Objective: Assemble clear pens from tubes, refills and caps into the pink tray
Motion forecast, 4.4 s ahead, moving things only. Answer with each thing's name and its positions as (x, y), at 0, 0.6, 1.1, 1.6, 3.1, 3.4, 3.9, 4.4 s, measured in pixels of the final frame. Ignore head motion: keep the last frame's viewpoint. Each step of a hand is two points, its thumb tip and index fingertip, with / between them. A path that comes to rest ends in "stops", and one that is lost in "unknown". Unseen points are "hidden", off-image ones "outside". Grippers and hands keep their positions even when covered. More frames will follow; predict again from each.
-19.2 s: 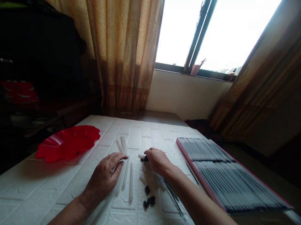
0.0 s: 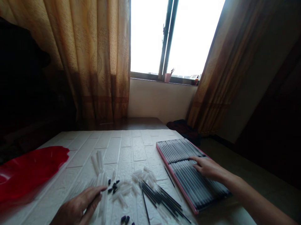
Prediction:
black pen refill: hidden hidden hidden (142, 169) (120, 197) (105, 209) (44, 211) outside
clear pen tube: hidden hidden hidden hidden (102, 217) (100, 215) (41, 215) hidden
left hand: (100, 201)/(106, 188) (96, 194)/(103, 188) (99, 201)/(108, 195) (95, 212)/(112, 206) (108, 213)/(114, 211) (107, 212)/(112, 210) (69, 181)/(69, 188) outside
right hand: (195, 164)/(187, 159) (142, 178)/(141, 185) (153, 199)/(151, 204) (140, 175)/(139, 160) (134, 184)/(141, 173) (117, 207)/(110, 193) (127, 198)/(119, 195) (131, 192)/(124, 191)

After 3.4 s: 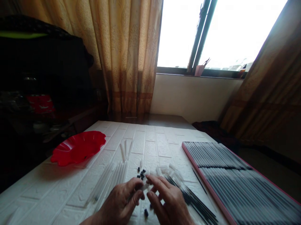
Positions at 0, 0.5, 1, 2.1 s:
black pen refill: (139, 189) (100, 176) outside (98, 179)
clear pen tube: (135, 193) (99, 178) outside (98, 181)
left hand: (140, 192)/(144, 192) (115, 158)/(113, 164) (32, 200)/(29, 205) (100, 157)/(101, 154)
right hand: (150, 191)/(143, 177) (157, 186)/(149, 182) (162, 182)/(154, 179) (168, 177)/(162, 176)

